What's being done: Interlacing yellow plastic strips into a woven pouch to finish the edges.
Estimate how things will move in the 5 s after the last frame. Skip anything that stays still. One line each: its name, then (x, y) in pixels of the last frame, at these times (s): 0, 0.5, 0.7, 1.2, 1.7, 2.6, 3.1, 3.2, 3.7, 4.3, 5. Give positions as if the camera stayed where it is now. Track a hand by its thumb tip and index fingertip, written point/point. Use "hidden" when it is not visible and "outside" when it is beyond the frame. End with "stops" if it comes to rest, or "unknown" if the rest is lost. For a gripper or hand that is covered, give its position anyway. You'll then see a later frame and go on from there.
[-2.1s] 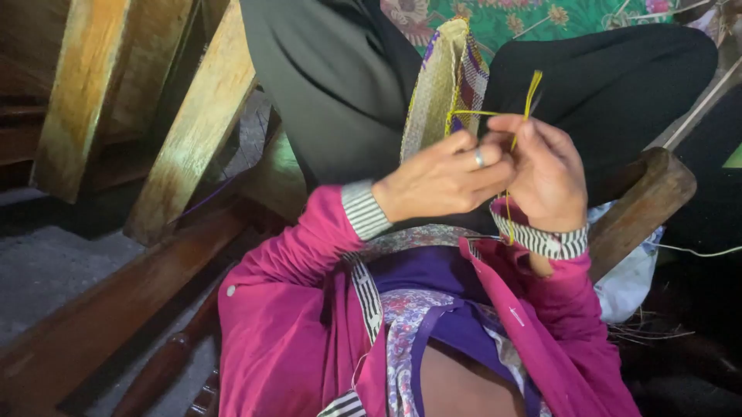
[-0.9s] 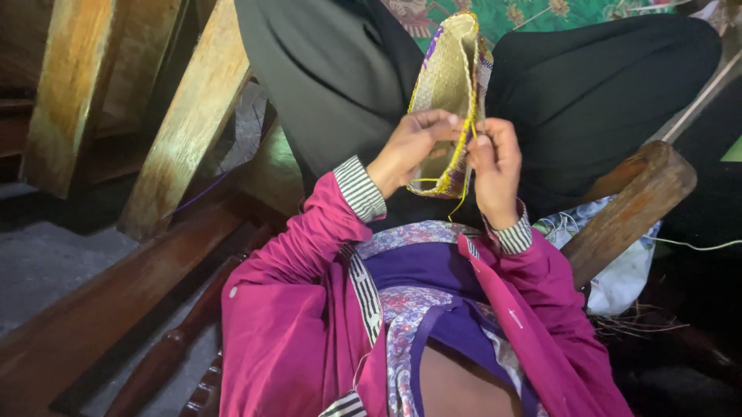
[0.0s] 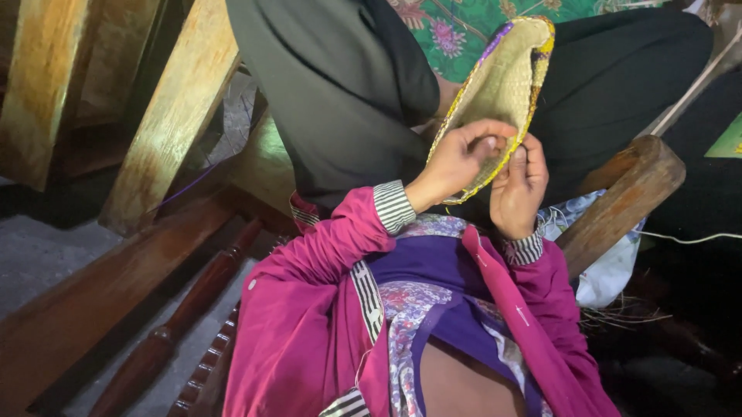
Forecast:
checkered woven pouch: (496, 104) (502, 105) (500, 103) (486, 96) (475, 91) (471, 95) (474, 85) (475, 68) (468, 80) (473, 80) (476, 80)
yellow plastic strip: (493, 174) (490, 187) (489, 190) (466, 185) (462, 174) (461, 176) (471, 171) (468, 162) (481, 129) (457, 172) (453, 169)
metal needle: hidden hidden hidden hidden (495, 128) hidden hidden hidden (536, 100) (455, 120) hidden
left hand: (493, 139)/(514, 130) (491, 153)/(514, 137) (493, 154)/(510, 127) (494, 146)/(498, 130) (484, 130)/(482, 118) (468, 129)/(466, 130) (463, 111)/(459, 116) (465, 109)/(462, 110) (452, 113)/(454, 104) (450, 106)/(456, 95) (454, 95)/(458, 103)
right hand: (520, 149)/(516, 134) (522, 148)/(516, 135) (519, 144)/(514, 130) (500, 146)/(496, 137) (490, 147)/(482, 142) (479, 134)/(481, 130) (476, 133)/(470, 138) (488, 129)/(473, 133) (507, 113)/(501, 104) (450, 138)/(451, 137) (447, 135)/(455, 137)

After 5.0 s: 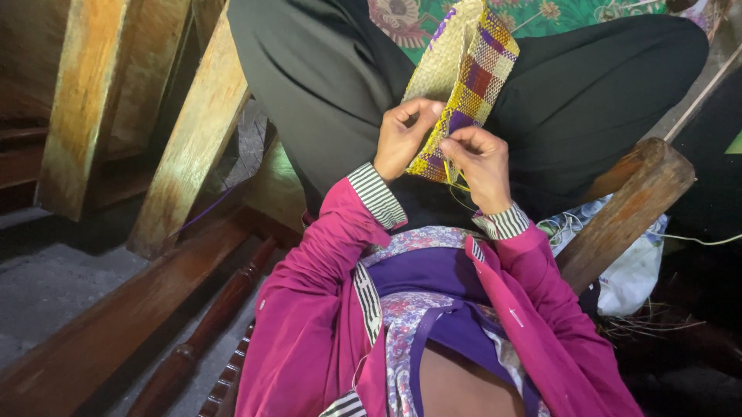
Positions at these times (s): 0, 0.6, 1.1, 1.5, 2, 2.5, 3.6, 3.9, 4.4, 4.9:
right hand: (439, 144)/(447, 145) (438, 145)/(447, 142) (446, 140)/(447, 142) (445, 139)/(448, 141) (445, 139)/(448, 139) (442, 124)/(448, 123) (444, 135)/(442, 127) stops

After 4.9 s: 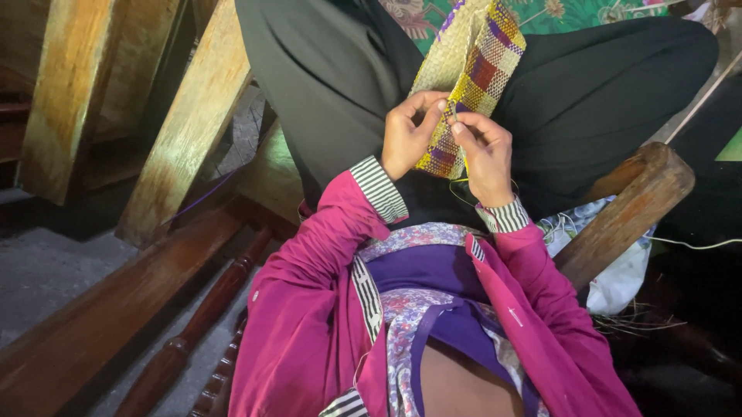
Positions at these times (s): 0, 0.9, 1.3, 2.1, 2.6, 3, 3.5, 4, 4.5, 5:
checkered woven pouch: (470, 83) (470, 84) (471, 82) (470, 83) (470, 83) (468, 82) (468, 83) (472, 84) (483, 80) (483, 108)
yellow plastic strip: (461, 178) (460, 182) (462, 183) (465, 183) (463, 181) (460, 181) (461, 181) (458, 181) (471, 178) (457, 146)
metal needle: (453, 112) (452, 113) (453, 114) hidden hidden (451, 113) (450, 110) (449, 107) (471, 103) hidden
left hand: (444, 105)/(449, 97) (443, 105)/(447, 99) (440, 107)/(446, 91) (438, 106)/(446, 102) (440, 104)/(446, 101) (439, 106)/(443, 104) (440, 108)/(445, 104) (447, 111)/(449, 110) (459, 116)/(461, 121) (458, 75)/(454, 100)
right hand: (452, 127)/(451, 120) (448, 126)/(449, 119) (453, 123)/(453, 118) (451, 126)/(456, 125) (452, 127)/(455, 123) (450, 127)/(452, 123) (448, 124)/(452, 123) (450, 127)/(451, 124) (457, 130)/(471, 85) (468, 136)/(464, 136)

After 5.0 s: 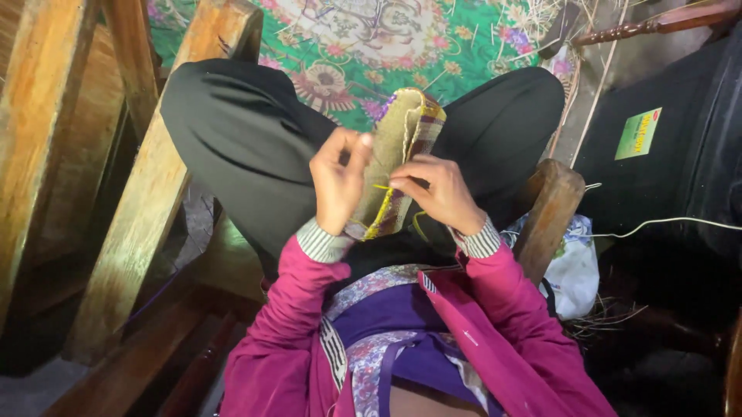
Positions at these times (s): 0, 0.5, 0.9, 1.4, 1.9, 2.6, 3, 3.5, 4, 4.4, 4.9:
checkered woven pouch: (400, 156) (402, 150) (403, 145) (400, 146) (388, 148) (393, 143) (385, 144) (379, 146) (380, 146) (387, 145) (386, 144)
yellow plastic strip: (387, 191) (419, 234) (421, 235) (416, 215) (374, 175) (377, 144) (384, 165) (371, 156) stops
metal needle: hidden hidden hidden (390, 169) (385, 161) (380, 152) (370, 145) hidden hidden hidden hidden
left hand: (368, 137)/(371, 156) (375, 138)/(377, 147) (389, 168)/(397, 168) (391, 177)/(386, 169) (358, 160)/(359, 165) (394, 160)/(386, 149) (378, 156)/(373, 155) (363, 145)/(362, 151) (376, 150)/(375, 146) (353, 139)/(355, 135) (372, 144)/(374, 150)
right hand: (393, 181)/(392, 181) (391, 192)/(387, 186) (394, 181)/(392, 177) (390, 179)/(387, 171) (387, 184)/(382, 181) (392, 186)/(401, 151) (408, 159)/(402, 152) (385, 183)/(381, 178) (379, 192)/(383, 190) (391, 206)/(386, 196) (383, 199)/(382, 192)

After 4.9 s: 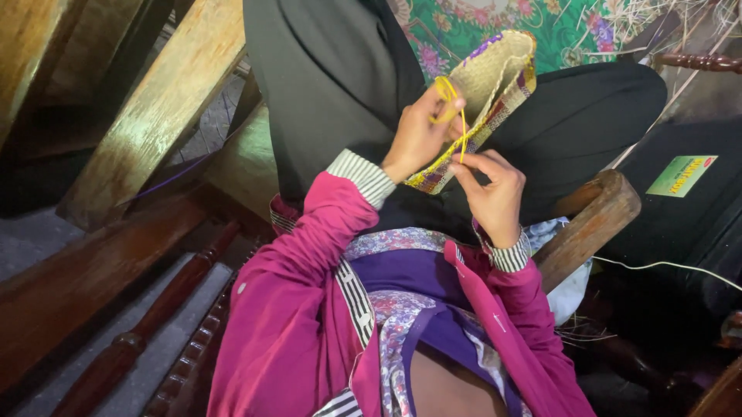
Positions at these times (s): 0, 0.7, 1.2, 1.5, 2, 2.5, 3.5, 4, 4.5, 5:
checkered woven pouch: (481, 107) (493, 118) (491, 106) (488, 103) (486, 103) (491, 108) (502, 125) (524, 126) (525, 128) (518, 141)
yellow plastic strip: (457, 110) (456, 102) (441, 88) (441, 98) (434, 81) (455, 85) (471, 99) (502, 116) (559, 179) (491, 81)
left hand: (464, 101)/(459, 109) (471, 113)/(472, 112) (471, 123)/(468, 124) (467, 116)/(462, 115) (460, 112)/(457, 104) (477, 143)/(475, 137) (482, 153)/(487, 146) (504, 170)/(501, 172) (500, 184)/(493, 190) (499, 122)/(492, 148)
right hand: (451, 166)/(454, 159) (491, 149)/(478, 136) (475, 149)/(477, 123) (466, 144)/(476, 122) (467, 147)/(475, 124) (472, 151)/(484, 134) (512, 161)/(509, 148) (523, 161)/(518, 152) (531, 166)/(519, 164) (505, 168)/(520, 138)

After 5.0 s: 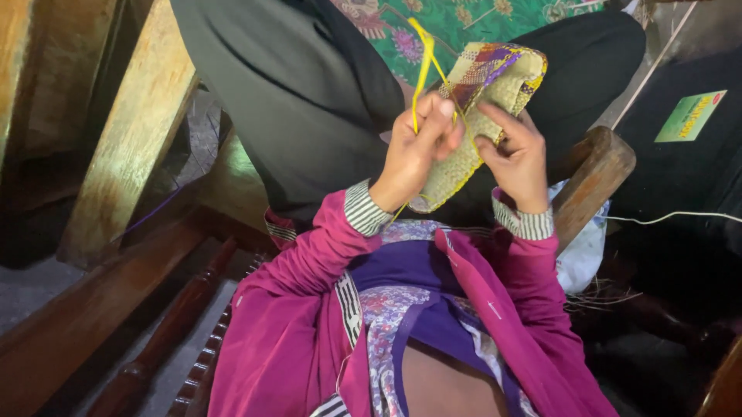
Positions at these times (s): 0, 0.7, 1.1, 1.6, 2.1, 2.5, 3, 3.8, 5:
checkered woven pouch: (482, 116) (479, 112) (479, 108) (469, 110) (474, 113) (476, 118) (475, 121) (473, 114) (467, 93)
yellow plastic strip: (427, 64) (428, 238) (450, 259) (451, 252) (432, 165) (442, 256) (436, 275) (440, 263) (420, 229)
metal needle: hidden hidden hidden (478, 115) (467, 132) (457, 148) (451, 168) hidden (427, 131)
left hand: (444, 104)/(443, 131) (436, 101)/(428, 137) (441, 106)/(453, 121) (474, 171)/(463, 150) (472, 143)/(469, 142) (465, 154)/(456, 151) (456, 171)/(445, 165) (464, 159)/(457, 152) (445, 136)/(443, 134)
right hand: (475, 145)/(482, 112) (465, 157)/(469, 133) (479, 151)/(469, 145) (477, 136)/(472, 149) (472, 154)/(475, 153) (482, 165)/(478, 157) (481, 175)/(481, 164) (479, 158)/(477, 142) (473, 132)/(507, 96)

